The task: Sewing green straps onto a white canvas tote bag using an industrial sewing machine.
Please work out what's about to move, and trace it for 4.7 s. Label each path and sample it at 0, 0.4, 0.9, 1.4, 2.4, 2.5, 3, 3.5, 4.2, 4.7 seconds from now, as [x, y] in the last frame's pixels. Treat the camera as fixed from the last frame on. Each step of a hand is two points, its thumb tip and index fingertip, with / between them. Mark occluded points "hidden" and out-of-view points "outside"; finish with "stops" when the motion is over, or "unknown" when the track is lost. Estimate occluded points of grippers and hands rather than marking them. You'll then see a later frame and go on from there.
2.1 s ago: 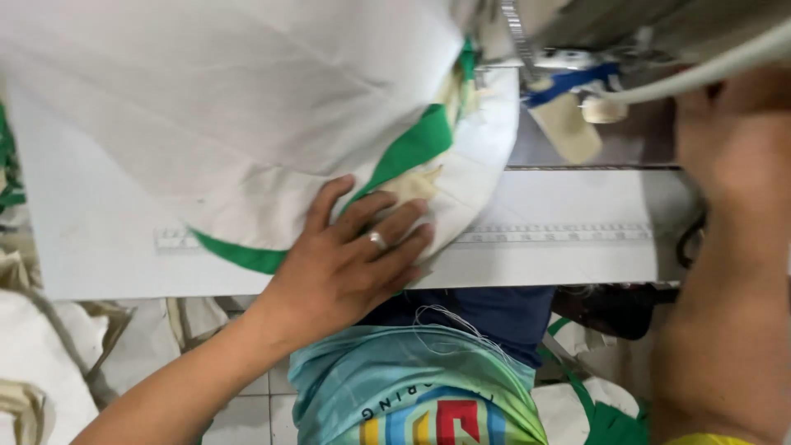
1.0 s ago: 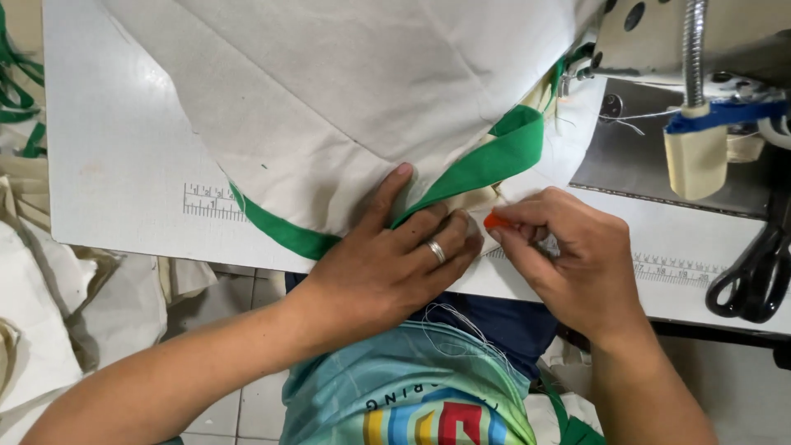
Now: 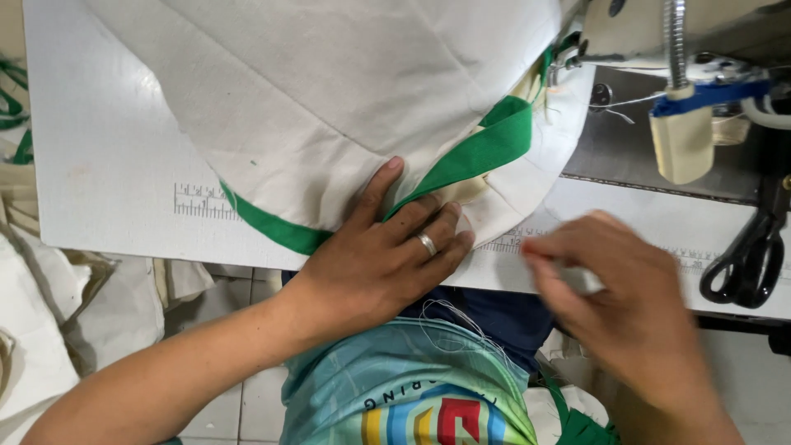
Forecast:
white canvas tote bag with green straps: [346, 105] [349, 104] [356, 103] [351, 111] [350, 97] [348, 84] [341, 78] [318, 89] [285, 85] [295, 99]
orange tailor's chalk: [525, 248] [602, 223] [470, 213] [464, 214] hidden hidden [675, 180] stops
left hand: [441, 250]/[463, 236] [439, 248]/[466, 236] [442, 252]/[464, 239] [440, 253]/[466, 238] [456, 254]/[480, 243] [460, 257]/[485, 245] [493, 250]/[501, 249] [503, 184]/[500, 116] [410, 161]/[443, 9] [400, 35]/[420, 13]
right hand: [525, 265]/[524, 258] [603, 225]/[604, 216] [479, 218]/[473, 220] [471, 215]/[468, 221] [647, 163]/[644, 144] [571, 160]/[576, 128] [554, 184]/[545, 150] [467, 293]/[476, 284] [512, 334]/[511, 331] [513, 333]/[508, 333]

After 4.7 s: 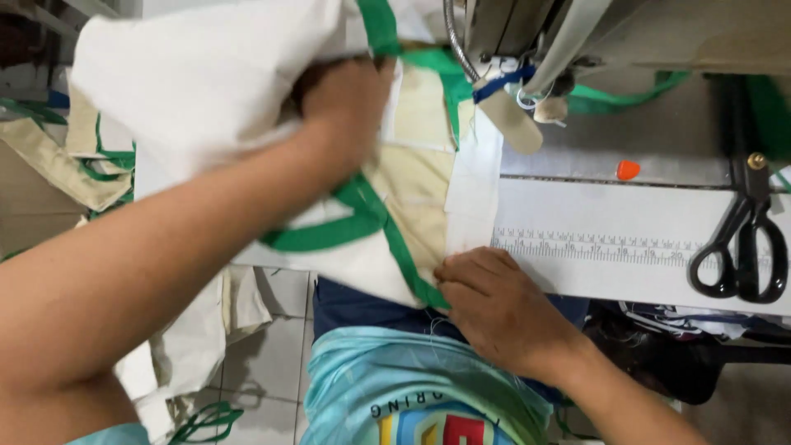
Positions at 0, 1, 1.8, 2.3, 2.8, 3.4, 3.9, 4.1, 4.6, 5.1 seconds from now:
white canvas tote bag with green straps: [272, 124] [275, 154] [282, 138] [275, 150] [279, 148] [280, 151] [288, 157] [282, 152] [293, 145] [291, 174]
left hand: [367, 81]/[385, 65] [395, 135]/[427, 136] [426, 115]/[427, 143] [449, 136]/[437, 137] [425, 128]/[435, 134] [466, 122]/[461, 146] [445, 194]/[432, 129] [434, 199]/[429, 118] [434, 212]/[418, 223] [423, 218]/[417, 218]
right hand: [446, 299]/[441, 299] [591, 294]/[593, 295] [446, 185]/[487, 200] [470, 185]/[485, 207] [489, 181]/[495, 195] [485, 183]/[492, 194] [472, 199]/[466, 190] [472, 198]/[467, 198] [481, 269]/[465, 241] [468, 305]/[438, 285]

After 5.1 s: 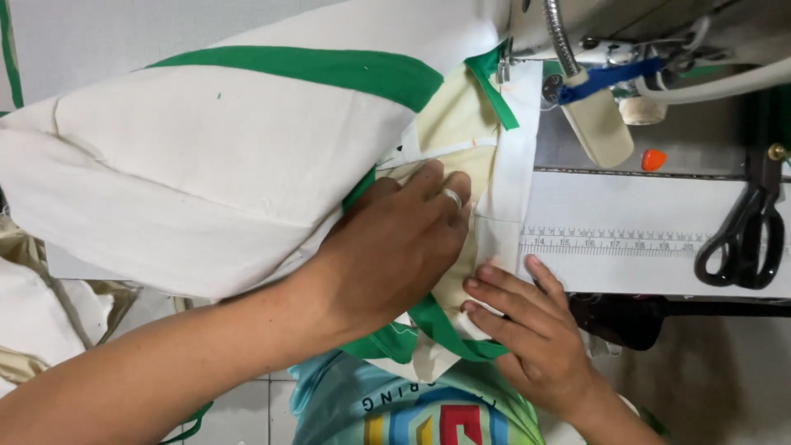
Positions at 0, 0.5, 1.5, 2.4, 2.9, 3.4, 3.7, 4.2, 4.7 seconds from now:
white canvas tote bag with green straps: [272, 179] [290, 165] [284, 157] [273, 151] [274, 144] [270, 132] [274, 126] [273, 119] [275, 111]
left hand: [445, 229]/[435, 226] [449, 233]/[458, 199] [453, 225]/[465, 191] [491, 230]/[495, 138] [485, 227]/[493, 134] [484, 217]/[489, 125] [484, 209]/[486, 122] [485, 192]/[484, 106] [486, 179]/[486, 91]
right hand: [500, 324]/[468, 307] [473, 239]/[503, 254] [488, 254]/[481, 243] [502, 192]/[509, 144] [501, 188]/[507, 131] [500, 178]/[507, 119] [503, 175]/[511, 106] [506, 158]/[513, 87] [510, 147]/[517, 75]

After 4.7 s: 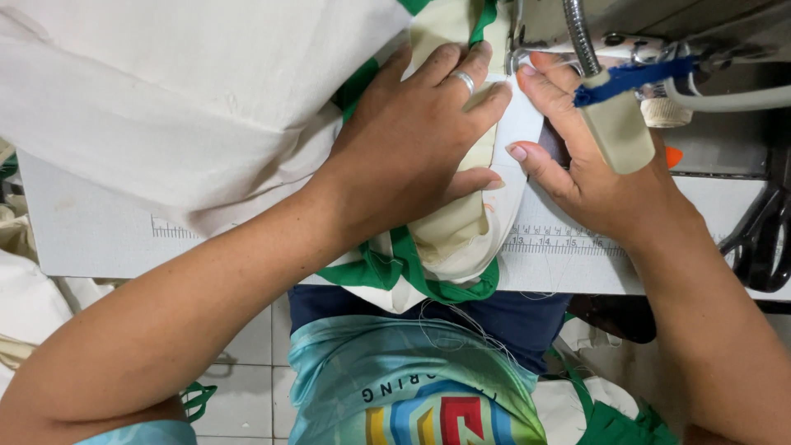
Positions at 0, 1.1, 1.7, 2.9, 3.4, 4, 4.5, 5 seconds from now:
white canvas tote bag with green straps: [272, 111] [262, 160] [284, 162] [274, 137] [274, 121] [282, 119] [273, 152] [294, 175]
left hand: [493, 183]/[495, 91] [388, 380]/[391, 386] [476, 217]/[448, 226] [482, 227]/[495, 157] [485, 203]/[497, 133] [398, 315]/[299, 270] [459, 261]/[458, 207] [461, 293]/[485, 229]
right hand: [519, 150]/[528, 74] [467, 294]/[462, 255] [530, 280]/[484, 268] [503, 196]/[521, 123] [511, 176]/[522, 95] [483, 301]/[472, 252] [472, 326]/[454, 312] [653, 391]/[641, 290]

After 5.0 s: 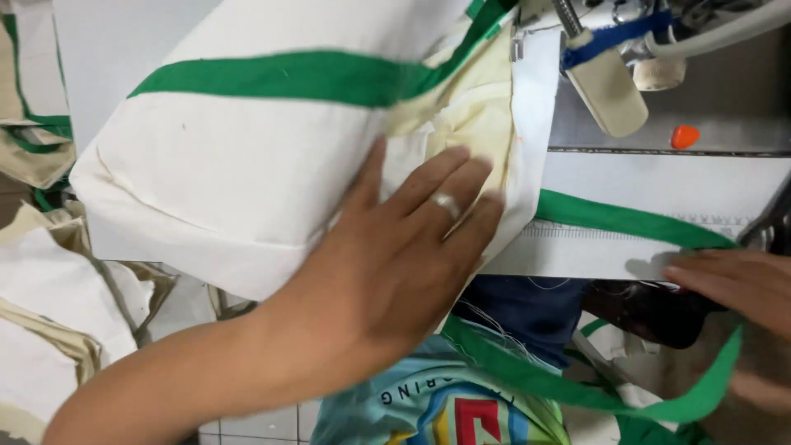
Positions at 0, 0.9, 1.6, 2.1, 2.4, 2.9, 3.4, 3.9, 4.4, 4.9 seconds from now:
white canvas tote bag with green straps: [315, 155] [337, 181] [354, 165] [354, 162] [351, 160] [347, 163] [342, 170] [342, 176] [356, 176] [350, 174]
left hand: [472, 255]/[494, 192] [444, 174]/[459, 145] [445, 266]/[446, 84] [431, 220]/[413, 83] [423, 206]/[409, 83] [466, 236]/[466, 182] [466, 234]/[470, 178] [509, 210]/[512, 148] [526, 244]/[495, 271] [513, 270]/[494, 291]
right hand: [682, 373]/[666, 267] [492, 342]/[473, 318] [490, 324]/[468, 303] [481, 318]/[468, 308] [469, 328]/[469, 284] [493, 222]/[527, 233] [532, 224]/[538, 237] [525, 239]/[535, 210] [535, 228]/[536, 223] [520, 220]/[529, 220]

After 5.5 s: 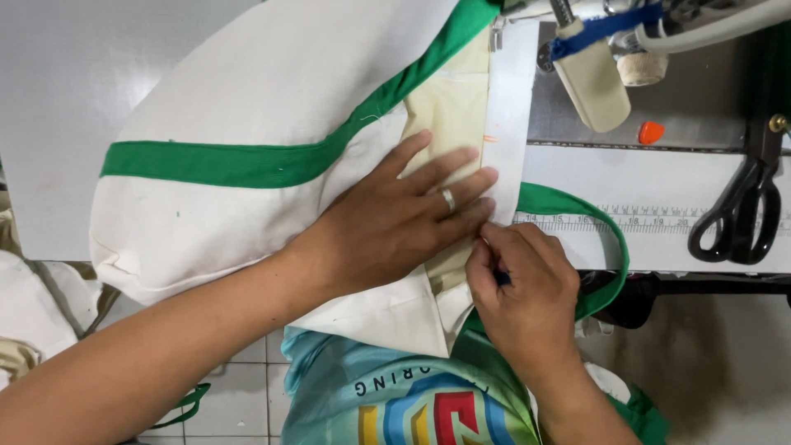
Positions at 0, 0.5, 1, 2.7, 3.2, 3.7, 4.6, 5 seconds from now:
white canvas tote bag with green straps: [321, 173] [312, 175] [313, 163] [316, 170] [333, 170] [357, 171] [311, 145] [311, 145]
loose green fabric strip: [779, 67] [779, 67] [779, 67] [779, 67] [779, 67] outside [559, 194] [564, 180]
left hand: [459, 224]/[492, 200] [455, 229]/[479, 207] [453, 214]/[477, 190] unknown
right hand: [487, 244]/[482, 236] [490, 183]/[500, 119] [486, 167]/[498, 115] [503, 169]/[497, 133] [566, 183]/[568, 147] outside [526, 344]/[533, 335] [624, 267]/[594, 237]

